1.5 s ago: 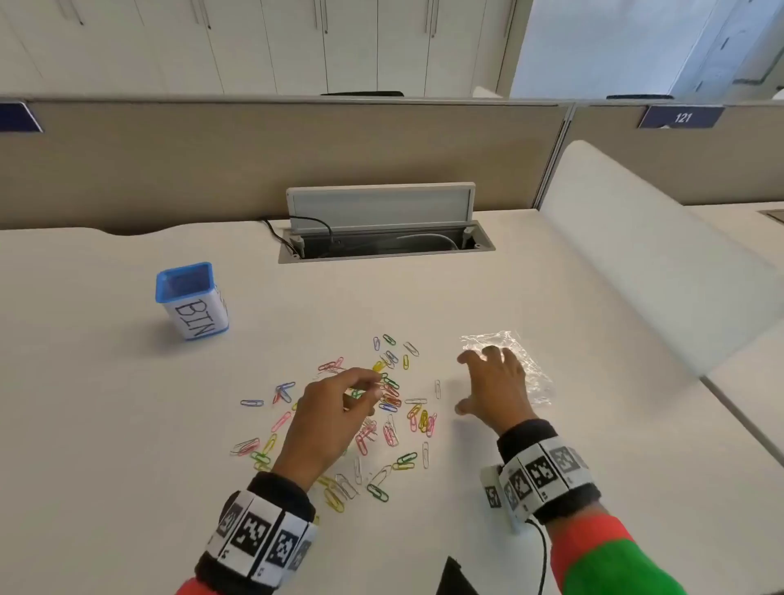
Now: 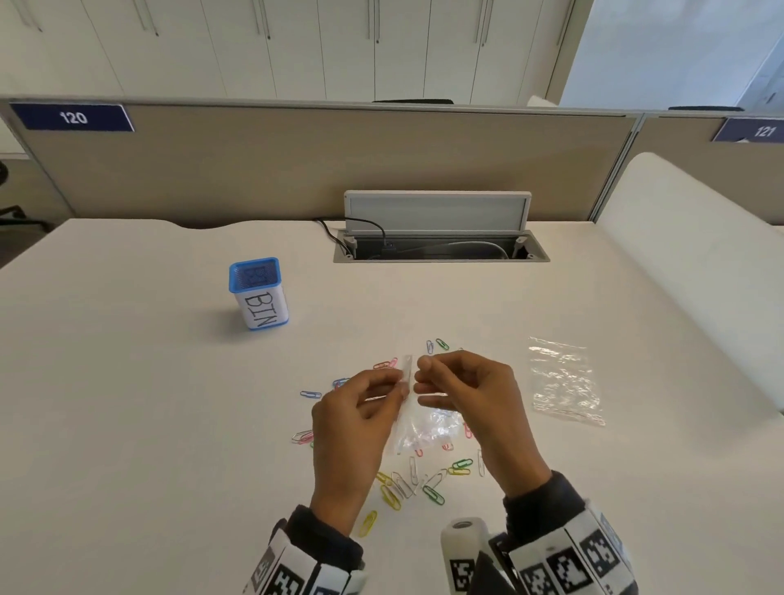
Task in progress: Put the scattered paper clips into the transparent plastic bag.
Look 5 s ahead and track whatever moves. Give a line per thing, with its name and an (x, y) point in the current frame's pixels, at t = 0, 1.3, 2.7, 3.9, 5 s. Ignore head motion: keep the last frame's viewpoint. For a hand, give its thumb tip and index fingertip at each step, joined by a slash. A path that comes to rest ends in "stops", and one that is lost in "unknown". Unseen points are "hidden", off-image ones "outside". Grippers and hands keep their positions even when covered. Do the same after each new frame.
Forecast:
clear plastic zip bag: (419, 411) (362, 397) (389, 422) (352, 399) (376, 405)
left hand: (409, 391)/(403, 369) (363, 409)/(349, 385) (395, 432)/(377, 394) (345, 411)/(339, 379) (368, 420)/(366, 389)
right hand: (425, 360)/(421, 368) (424, 471)/(431, 438) (414, 404)/(415, 394) (397, 486)/(420, 444) (413, 419)/(416, 410)

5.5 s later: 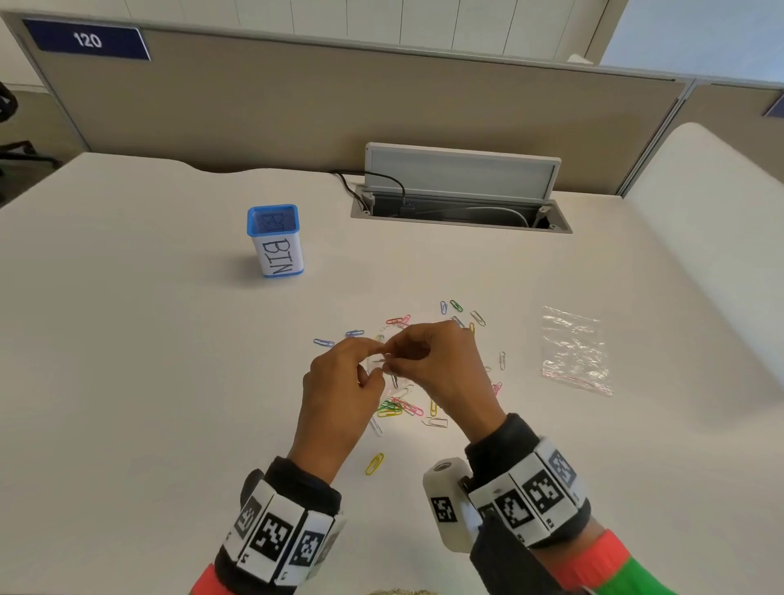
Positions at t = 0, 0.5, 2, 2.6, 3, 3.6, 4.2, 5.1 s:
clear plastic zip bag: (383, 372) (362, 344) (367, 354) (375, 365) (375, 378) (381, 359) (389, 359) (397, 358)
left hand: (385, 363)/(383, 337) (346, 347)/(351, 322) (356, 352)/(355, 326) (374, 355)/(369, 328) (371, 356)/(365, 334) (368, 356)/(368, 332) (376, 359)/(374, 334) (387, 358)/(385, 331)
right hand: (384, 361)/(384, 346) (413, 372)/(422, 349) (401, 406)/(399, 400) (387, 342)/(383, 334) (376, 355)/(375, 349) (481, 384)/(490, 363) (447, 367)/(455, 346) (442, 394)/(443, 392)

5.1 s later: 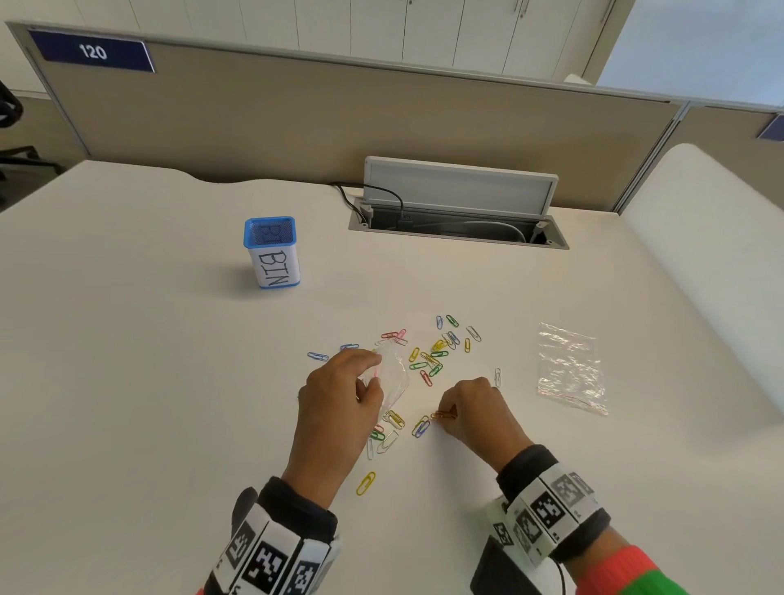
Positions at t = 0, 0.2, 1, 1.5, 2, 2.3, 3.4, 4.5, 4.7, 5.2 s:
clear plastic zip bag: (391, 375) (392, 375) (382, 383) (350, 371) (336, 374) (337, 374) (335, 391) (332, 377) (335, 379) (345, 380)
left hand: (380, 375)/(379, 348) (382, 376)/(382, 348) (368, 373)/(371, 351) (331, 365)/(335, 340) (321, 364)/(324, 341) (322, 364)/(323, 342) (336, 368)/(329, 345) (316, 364)/(315, 343) (324, 368)/(323, 344) (333, 371)/(331, 348)
right hand: (436, 411)/(437, 409) (437, 406)/(439, 401) (391, 369)/(384, 357) (364, 486)/(382, 403) (352, 451)/(358, 402) (368, 419)/(361, 410) (335, 375)/(328, 359) (375, 433)/(359, 420) (379, 424)/(373, 419) (397, 388)/(392, 380)

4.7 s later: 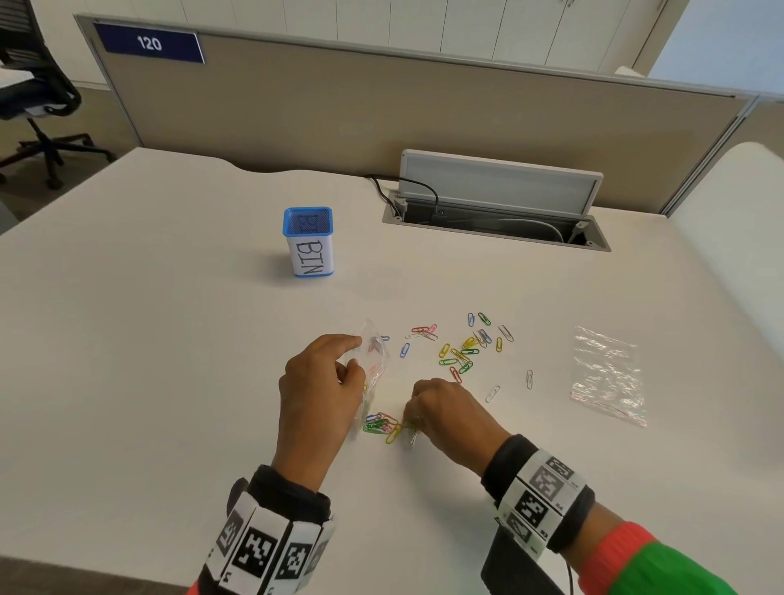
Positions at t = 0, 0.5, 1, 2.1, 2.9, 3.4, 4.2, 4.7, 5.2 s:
clear plastic zip bag: (370, 369) (380, 371) (377, 389) (386, 373) (387, 370) (380, 372) (380, 393) (379, 371) (369, 370)
left hand: (360, 357)/(359, 334) (369, 361)/(367, 338) (372, 361)/(371, 339) (372, 360)/(373, 338) (372, 359)/(375, 337) (369, 364)/(365, 339) (378, 364)/(374, 340) (365, 359)/(368, 337) (360, 359)/(357, 338)
right hand: (408, 417)/(402, 411) (429, 382)/(424, 374) (384, 369)/(370, 352) (449, 378)/(437, 369) (402, 430)/(387, 412) (423, 407)/(415, 401) (386, 362)/(378, 347) (405, 484)/(422, 466) (424, 403)/(429, 389)

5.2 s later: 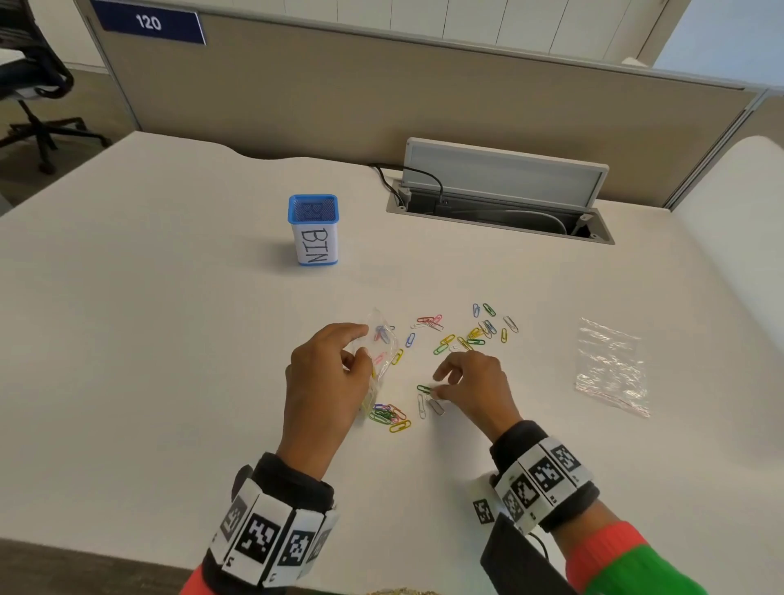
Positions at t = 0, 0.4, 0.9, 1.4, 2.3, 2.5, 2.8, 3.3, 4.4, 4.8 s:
clear plastic zip bag: (379, 358) (383, 357) (377, 355) (389, 362) (396, 365) (397, 366) (405, 382) (444, 361) (475, 393) (477, 390)
green paper clip: (425, 389) (418, 396) (427, 408) (436, 420) (421, 437) stops
left hand: (370, 347)/(367, 326) (371, 348)/(369, 326) (366, 345)/(363, 323) (377, 353)/(375, 329) (381, 356)/(381, 333) (382, 356)/(383, 332) (399, 354)/(398, 329) (408, 350)/(423, 332) (404, 386)/(399, 378) (427, 363)/(426, 352)
right hand: (430, 392)/(435, 378) (418, 405)/(416, 391) (436, 389)/(432, 387) (436, 435)/(442, 402) (441, 427)/(444, 418) (443, 389)/(447, 382) (403, 358)/(405, 345) (484, 342)/(469, 331) (486, 361)/(471, 352) (490, 360)/(475, 350)

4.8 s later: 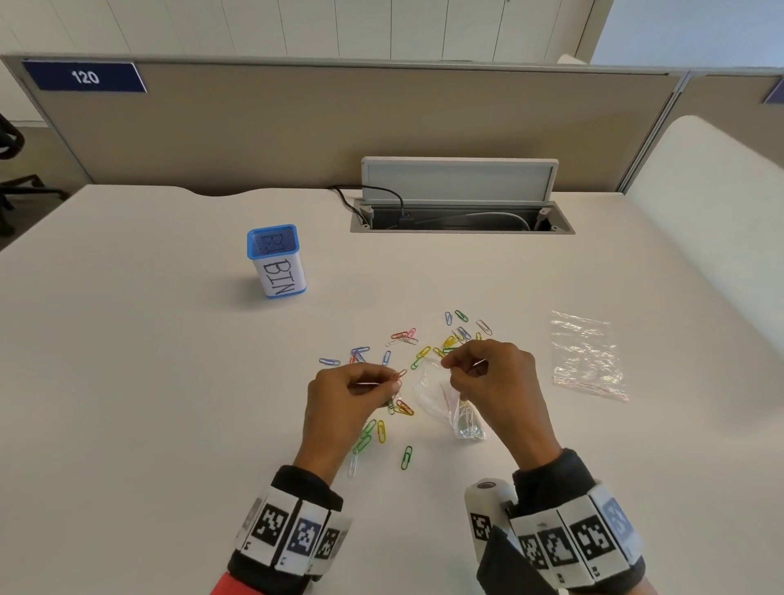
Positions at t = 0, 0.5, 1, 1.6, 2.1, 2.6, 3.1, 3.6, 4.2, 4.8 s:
clear plastic zip bag: (451, 402) (463, 414) (451, 403) (445, 396) (441, 388) (445, 390) (454, 398) (456, 398) (459, 400) (465, 402)
left hand: (398, 383)/(396, 372) (449, 390)/(449, 377) (364, 353)/(365, 335) (396, 388)/(390, 353) (381, 423)/(393, 391) (363, 443)/(351, 412) (365, 438)/(352, 387) (400, 435)/(415, 384) (411, 414)/(405, 402) (448, 369)/(454, 353)
right hand: (459, 370)/(443, 363) (465, 374)/(450, 369) (463, 372)/(448, 368) (464, 365)/(448, 360) (456, 356)/(442, 352) (461, 360)/(448, 356) (474, 369)/(460, 365) (478, 370)/(463, 368) (483, 375)/(467, 370) (483, 375)/(469, 370)

